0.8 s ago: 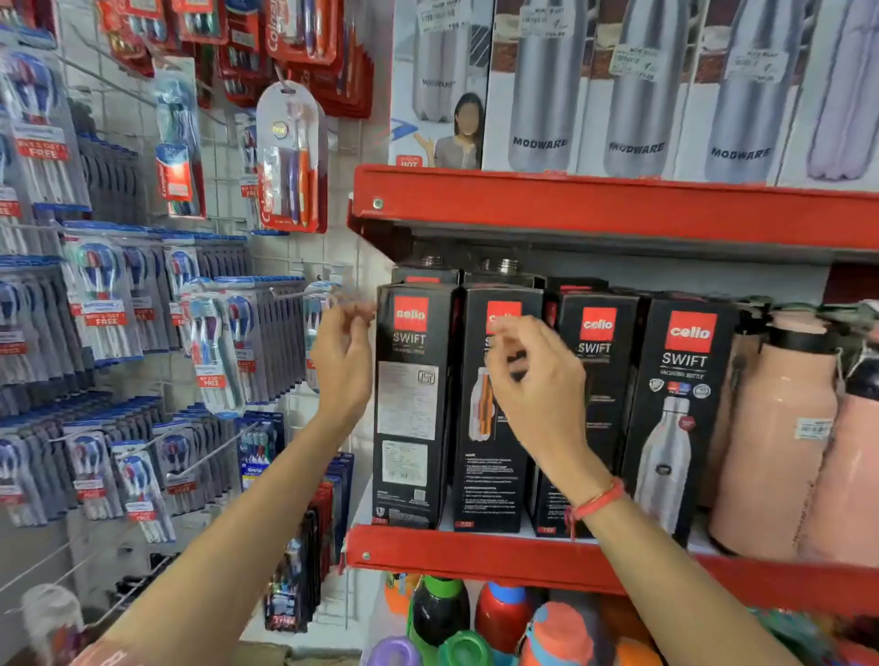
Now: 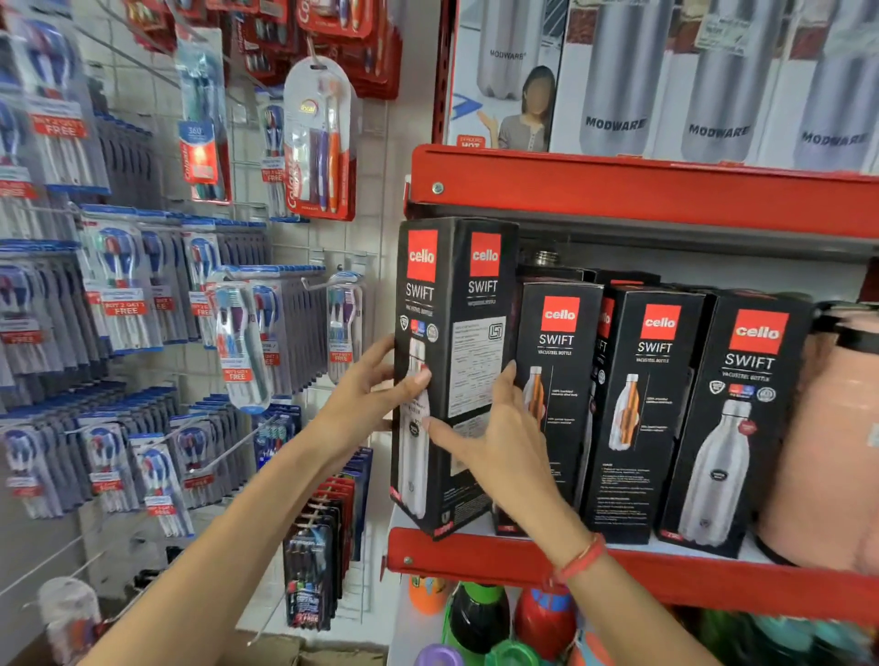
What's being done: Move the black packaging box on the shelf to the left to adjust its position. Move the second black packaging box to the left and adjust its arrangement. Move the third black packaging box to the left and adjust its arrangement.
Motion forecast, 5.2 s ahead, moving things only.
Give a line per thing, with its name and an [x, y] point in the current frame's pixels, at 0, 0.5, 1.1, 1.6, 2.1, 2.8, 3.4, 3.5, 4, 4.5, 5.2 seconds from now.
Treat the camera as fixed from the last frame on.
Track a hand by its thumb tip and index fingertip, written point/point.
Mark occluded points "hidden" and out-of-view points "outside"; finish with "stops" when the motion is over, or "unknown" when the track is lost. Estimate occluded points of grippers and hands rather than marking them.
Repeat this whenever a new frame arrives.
black Cello Swift box with price sticker: [450, 375] [445, 391] [453, 398] stops
black Cello Swift bottle box: [551, 405] [551, 405] [551, 405] [579, 383] [555, 387] [542, 406] stops
black Cello Swift bottle box: [640, 415] [640, 415] [640, 415] [640, 415] [640, 415] [635, 412] [682, 400] [679, 409] [634, 402] [635, 412] [633, 414]
left hand: [428, 376]/[428, 338] [441, 409]/[405, 348] [458, 402]/[414, 351] [539, 409]/[498, 343] [547, 425]/[511, 335] [522, 427]/[503, 359] [686, 463]/[636, 376] [691, 474]/[650, 371] [636, 445]/[587, 367] [631, 449]/[579, 389] [409, 459]/[413, 452]
right hand: [419, 417]/[506, 354] [455, 415]/[489, 350] [509, 409]/[588, 365] [557, 397]/[648, 315] [561, 395]/[596, 319] [596, 414]/[683, 373] [712, 402]/[787, 311] [730, 413]/[776, 316] [651, 407]/[678, 329] [642, 400]/[687, 346] [450, 488]/[488, 432]

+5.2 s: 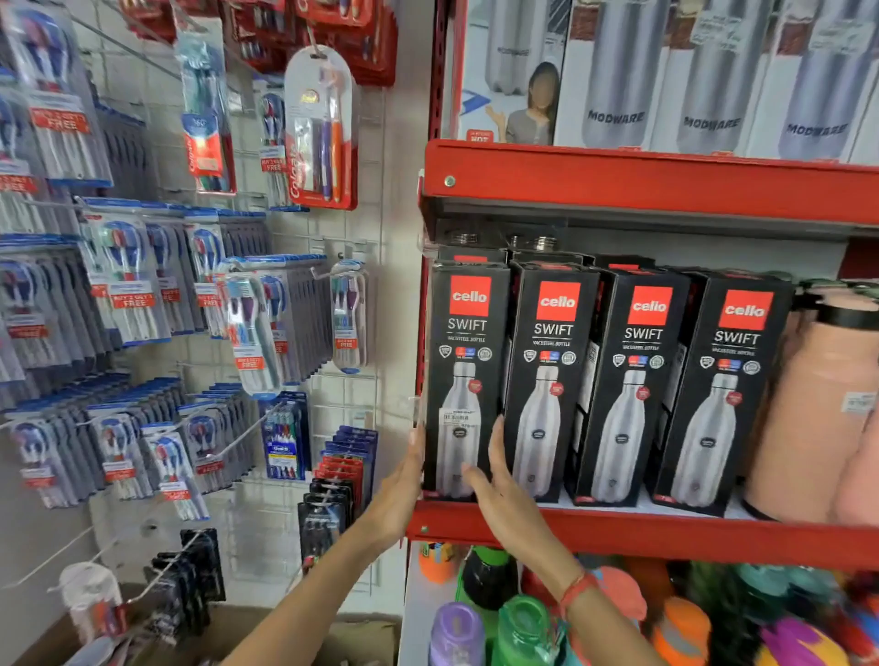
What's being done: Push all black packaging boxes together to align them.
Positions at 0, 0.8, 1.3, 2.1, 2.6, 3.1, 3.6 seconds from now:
left hand: [425, 436]/[425, 431] [543, 461]/[513, 440] [528, 464]/[504, 452] [640, 455]/[598, 442] [629, 467]/[600, 456] [731, 450]/[676, 437] [755, 472]/[668, 458]
right hand: [464, 461]/[498, 409] [564, 467]/[571, 447] [578, 466]/[577, 428] [645, 462]/[651, 431] [662, 485]/[665, 443] [749, 462]/[750, 441] [748, 478]/[742, 450]

